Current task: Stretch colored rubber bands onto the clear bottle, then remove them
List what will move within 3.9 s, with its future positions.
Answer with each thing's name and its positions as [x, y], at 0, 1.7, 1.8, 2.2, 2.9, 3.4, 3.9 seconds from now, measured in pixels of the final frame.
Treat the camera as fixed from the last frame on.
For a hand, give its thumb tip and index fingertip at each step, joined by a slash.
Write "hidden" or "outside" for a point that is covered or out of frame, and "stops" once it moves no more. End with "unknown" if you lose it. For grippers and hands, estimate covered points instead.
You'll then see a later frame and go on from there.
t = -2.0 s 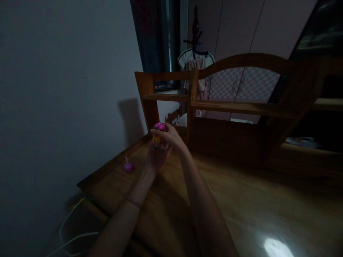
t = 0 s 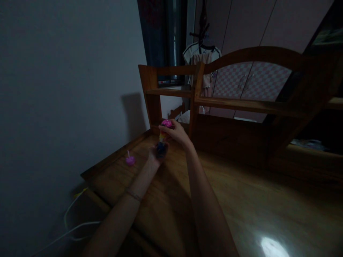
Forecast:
bunch of colored rubber bands: [162, 142] [168, 156] stops
right hand: [161, 127]/[164, 125] [163, 127]/[166, 126] [163, 127]/[167, 126] [168, 120]/[172, 123] [165, 124]/[166, 126] [168, 120]/[172, 124] [168, 121]/[173, 120]

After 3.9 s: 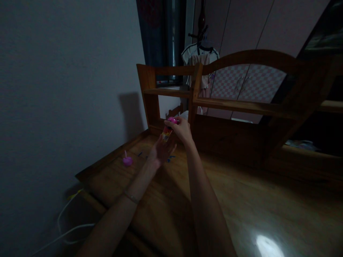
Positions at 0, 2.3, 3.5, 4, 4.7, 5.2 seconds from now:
left hand: [162, 137]/[167, 135] [160, 143]/[163, 139] [161, 143]/[160, 141] [151, 135]/[161, 135] [162, 138]/[163, 135] [158, 136]/[161, 133]
right hand: [166, 121]/[171, 121] [165, 123]/[171, 121] [167, 122]/[173, 120] [169, 120]/[173, 122] [165, 122]/[169, 125] [156, 124]/[163, 121]

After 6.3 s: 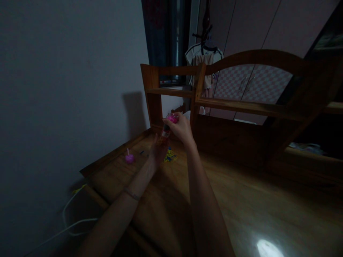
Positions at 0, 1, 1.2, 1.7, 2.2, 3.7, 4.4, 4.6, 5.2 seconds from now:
right hand: [165, 118]/[171, 117] [168, 118]/[173, 116] [169, 118]/[175, 116] [171, 120]/[174, 124] [173, 121]/[176, 124] [168, 120]/[172, 117] [166, 123]/[171, 125] [166, 122]/[170, 123] [165, 123]/[170, 121]

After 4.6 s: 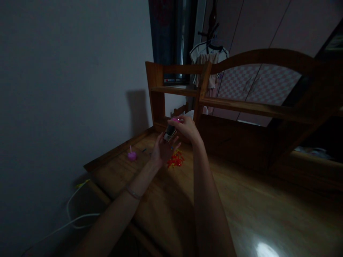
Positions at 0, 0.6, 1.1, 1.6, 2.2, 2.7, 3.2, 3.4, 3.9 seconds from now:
right hand: [170, 120]/[174, 121] [169, 122]/[174, 119] [170, 121]/[175, 118] [173, 118]/[178, 116] [170, 122]/[175, 123] [172, 118]/[175, 118] [173, 119]/[176, 116] [173, 118]/[178, 116] [168, 122]/[172, 122]

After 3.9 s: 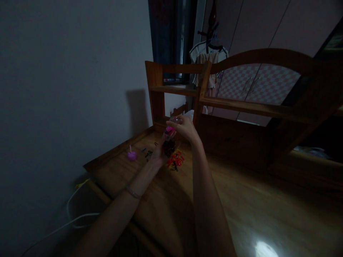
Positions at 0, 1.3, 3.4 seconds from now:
right hand: [168, 122]/[172, 121] [169, 122]/[173, 118] [174, 120]/[177, 117]

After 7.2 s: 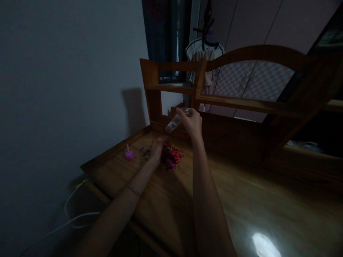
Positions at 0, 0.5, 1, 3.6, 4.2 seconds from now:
clear plastic bottle: [176, 121] [177, 123] [176, 127] [252, 186] [248, 188]
pink bottle cap: [129, 155] [129, 155] [129, 155] [226, 169] [226, 170]
right hand: [179, 109]/[182, 112] [177, 111]/[182, 115] [173, 118]/[179, 120] [269, 206]/[275, 191] [266, 208]/[263, 191]

